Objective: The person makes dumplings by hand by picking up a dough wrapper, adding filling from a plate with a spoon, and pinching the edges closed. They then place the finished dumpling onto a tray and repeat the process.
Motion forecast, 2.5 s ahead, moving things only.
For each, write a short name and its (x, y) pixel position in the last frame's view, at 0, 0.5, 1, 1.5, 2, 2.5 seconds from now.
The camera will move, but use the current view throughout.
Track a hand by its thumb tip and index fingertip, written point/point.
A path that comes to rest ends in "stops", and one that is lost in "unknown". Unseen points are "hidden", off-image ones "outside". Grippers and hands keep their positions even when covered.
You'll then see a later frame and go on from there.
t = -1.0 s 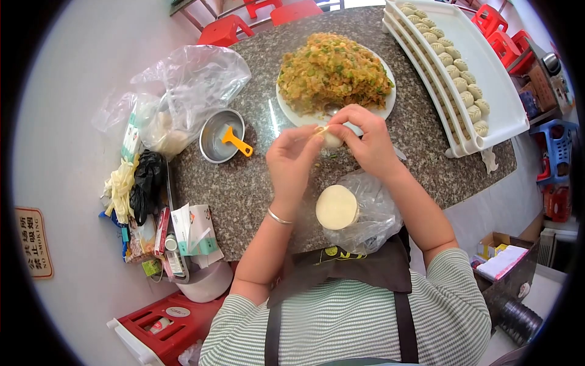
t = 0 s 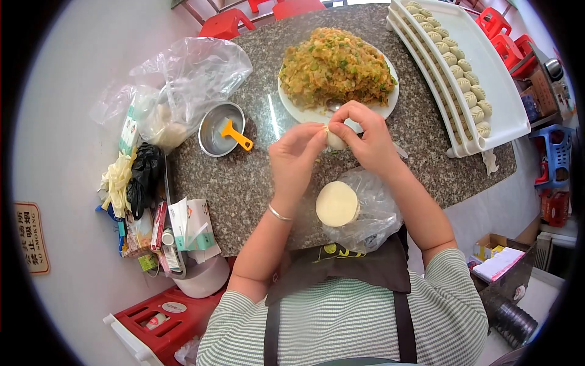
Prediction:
right hand: (334, 126)/(337, 125) (332, 128)/(336, 125) (329, 127)/(333, 125) (332, 128)/(334, 124) (345, 124)/(338, 121) (333, 169)/(323, 130)

